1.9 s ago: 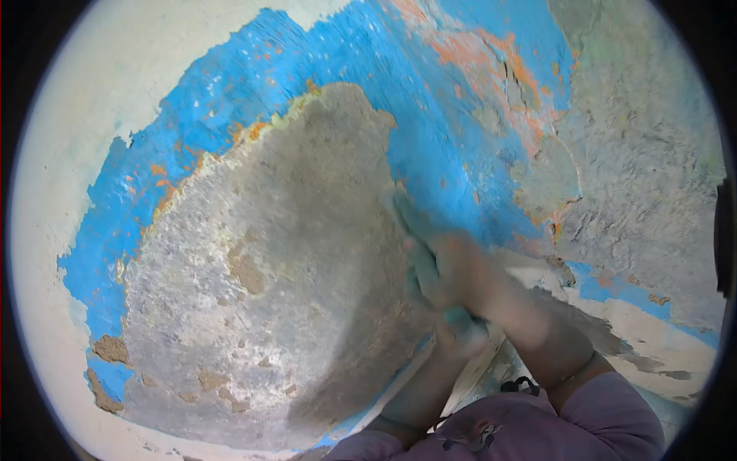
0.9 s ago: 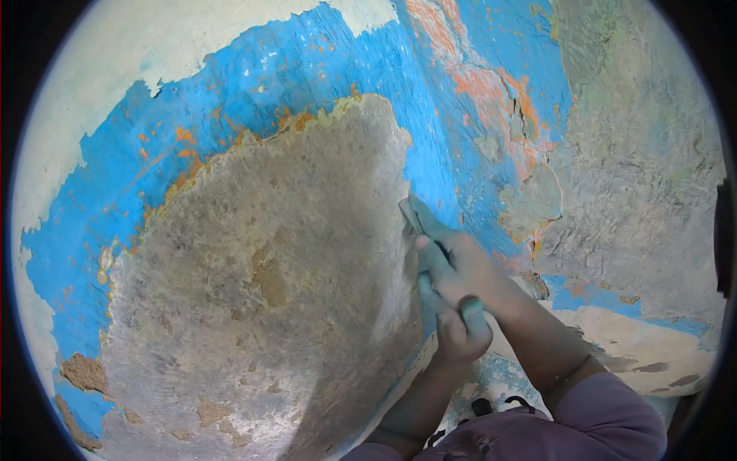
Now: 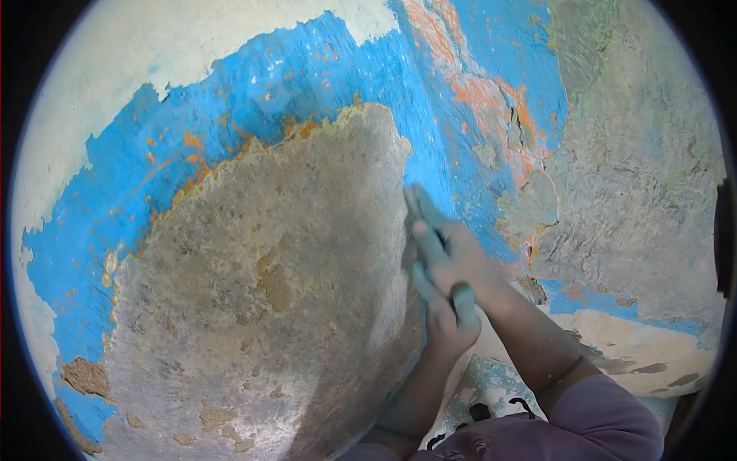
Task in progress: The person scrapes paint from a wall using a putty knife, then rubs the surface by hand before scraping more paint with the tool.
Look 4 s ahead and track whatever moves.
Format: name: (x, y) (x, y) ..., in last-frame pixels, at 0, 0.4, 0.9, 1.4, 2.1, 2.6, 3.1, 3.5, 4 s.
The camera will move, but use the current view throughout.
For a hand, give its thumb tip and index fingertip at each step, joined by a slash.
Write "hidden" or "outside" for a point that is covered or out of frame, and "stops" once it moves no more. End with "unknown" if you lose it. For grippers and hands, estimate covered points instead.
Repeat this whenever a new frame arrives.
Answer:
putty knife with green handle: (419, 226) (424, 217) (415, 224) (425, 240) (428, 231) (420, 191) (423, 224) (420, 209) (422, 207)
left hand: (456, 289)/(419, 262) (472, 276)/(425, 247) (466, 281)/(426, 253) (486, 296)/(476, 270) (486, 278)/(468, 249) (474, 255)/(464, 242) (483, 278)/(463, 256) (476, 265)/(421, 242) (493, 269)/(453, 242)
right hand: (418, 226)/(417, 191) (423, 219)/(416, 194) (411, 227)/(406, 198) (430, 245)/(418, 202) (429, 234)/(419, 185) (422, 198)/(415, 170) (420, 226)/(414, 183) (420, 208)/(413, 178) (425, 212)/(413, 178)

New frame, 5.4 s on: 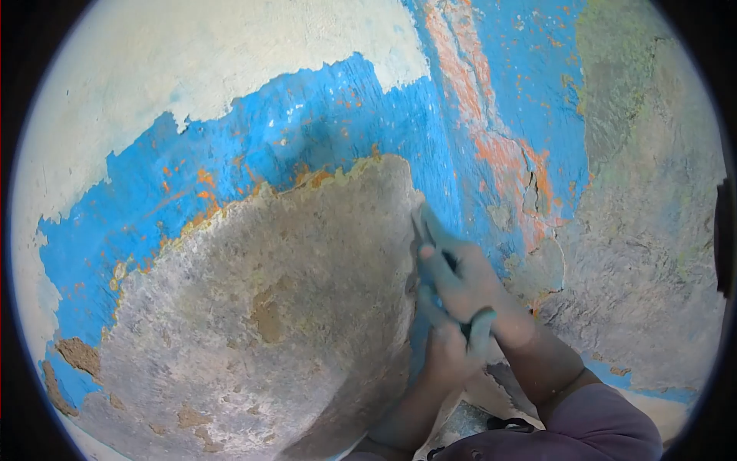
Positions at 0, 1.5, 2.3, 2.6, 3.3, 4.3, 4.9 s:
putty knife with green handle: (427, 247) (389, 408) (421, 373) (399, 389) (402, 379) (405, 377) (443, 346)
left hand: (490, 313)/(469, 295) (413, 451)/(382, 418) (427, 412)/(415, 391) (427, 422)/(404, 402) (431, 413)/(413, 396) (435, 403)/(419, 387) (441, 392)/(437, 358)
right hand: (426, 254)/(423, 220) (385, 426)/(399, 384) (421, 382)/(427, 346) (404, 394)/(407, 357) (406, 381)/(405, 345) (406, 389)/(409, 341) (438, 379)/(447, 338)

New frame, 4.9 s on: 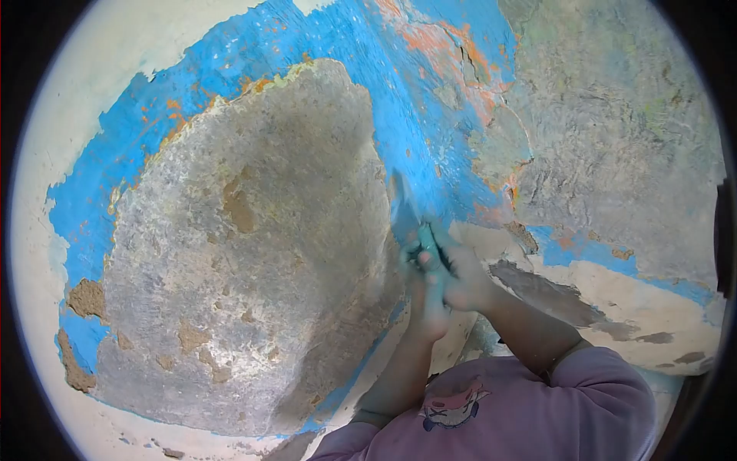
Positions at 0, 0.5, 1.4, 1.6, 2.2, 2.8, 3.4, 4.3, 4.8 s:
putty knife with green handle: (419, 224) (413, 165) (392, 121) (396, 126) (389, 119) (402, 122) (395, 117) (385, 113) (384, 104)
left hand: (425, 268)/(418, 240) (411, 230)/(415, 208) (361, 117)/(398, 105) (368, 119)/(400, 112) (361, 116)/(398, 112) (374, 116)/(408, 112) (369, 114)/(406, 111) (355, 110)/(392, 104) (353, 97)/(389, 94)
right hand: (421, 257)/(424, 218) (425, 186)/(415, 154) (428, 159)/(408, 124) (434, 158)/(414, 127) (432, 152)/(406, 126) (442, 153)/(421, 127) (432, 152)/(410, 117) (432, 151)/(398, 108) (423, 152)/(403, 115)

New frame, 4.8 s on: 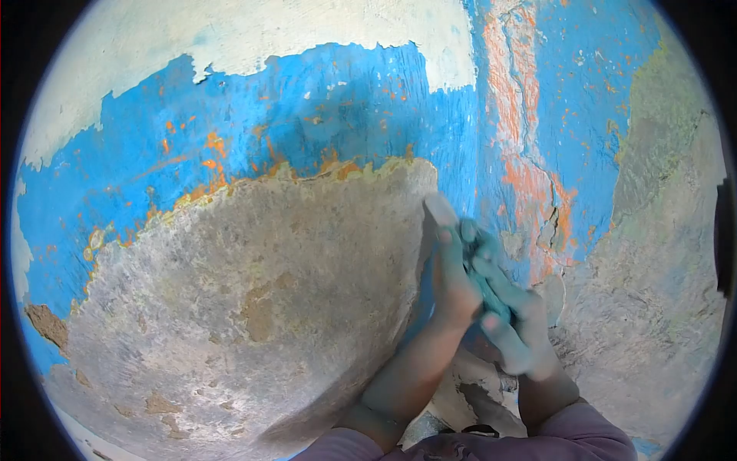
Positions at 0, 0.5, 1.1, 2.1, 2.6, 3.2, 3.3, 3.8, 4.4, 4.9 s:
putty knife with green handle: (462, 245) (465, 237) (457, 228) (451, 263) (470, 289) (474, 276) (466, 263) (478, 257) (472, 265) (481, 246)
left hand: (435, 223)/(470, 234) (439, 224)/(468, 233) (431, 220)/(464, 228) (370, 312)/(371, 241) (420, 247)/(450, 173) (426, 243)/(449, 161) (436, 238)/(459, 159) (446, 232)/(460, 145) (445, 235)/(455, 149) (446, 234)/(454, 151)
right hand: (477, 316)/(474, 264) (484, 309)/(483, 255) (459, 306)/(465, 248) (450, 306)/(458, 256) (481, 305)/(478, 258) (479, 308)/(477, 257) (474, 308)/(469, 257) (488, 298)/(478, 249) (478, 300)/(471, 254) (489, 288)/(468, 243)

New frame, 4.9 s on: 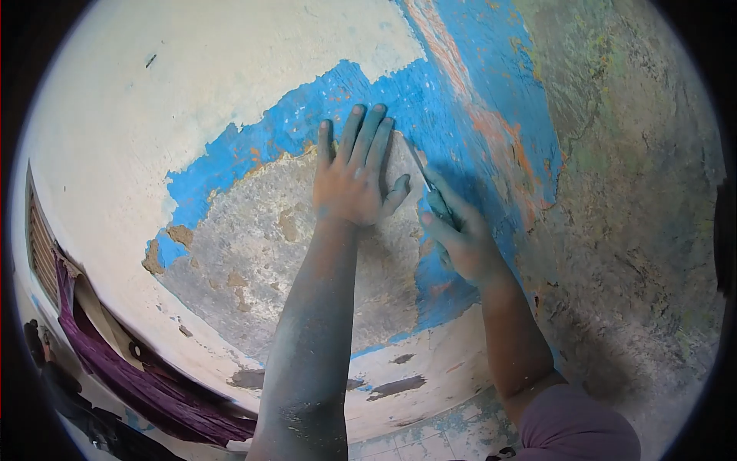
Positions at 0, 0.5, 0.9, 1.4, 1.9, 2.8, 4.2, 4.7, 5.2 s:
putty knife with green handle: (428, 184) (449, 212) (436, 192) (428, 218) (424, 201) (436, 230) (432, 182) (433, 181) (428, 194)
left hand: (405, 177)/(388, 119) (404, 177)/(391, 123) (401, 179)/(391, 126) (402, 178)/(390, 122) (399, 178)/(385, 124) (400, 268)/(424, 246) (439, 186)/(438, 179) (436, 189)/(436, 180) (438, 198)/(437, 191)
right hand: (428, 217)/(426, 184) (458, 222)/(440, 222) (453, 210)/(438, 221) (447, 226)/(432, 235) (443, 212)/(427, 213) (436, 265)/(445, 229) (440, 222)/(444, 217) (443, 226)/(444, 223) (433, 228)/(436, 224)

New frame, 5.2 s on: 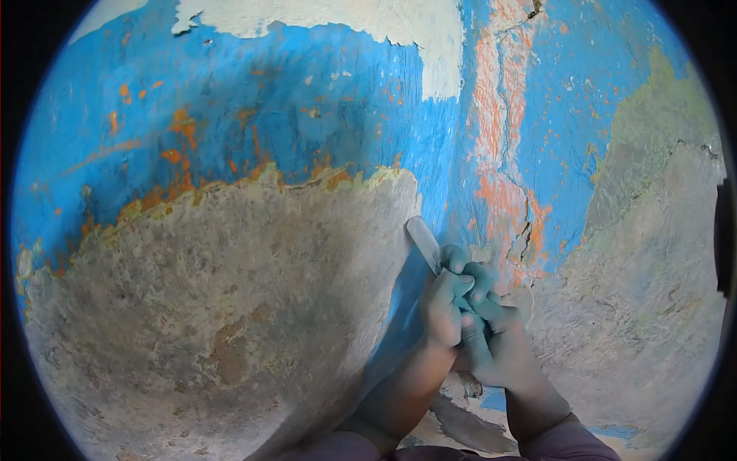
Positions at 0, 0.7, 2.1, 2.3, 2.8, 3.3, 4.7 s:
putty knife with green handle: (442, 272) (443, 236) (447, 243) (449, 244) (444, 220) (443, 239) (465, 262)
left hand: (464, 277)/(457, 268) (466, 244)/(459, 237) (472, 248)/(464, 238) (473, 249)/(466, 241) (468, 230)/(462, 223) (466, 244)/(459, 232) (466, 227)/(470, 233)
right hand: (465, 315)/(458, 309) (463, 292)/(459, 287) (471, 294)/(467, 279) (470, 290)/(467, 272) (462, 279)/(462, 260) (470, 295)/(466, 275) (481, 320)/(493, 294)

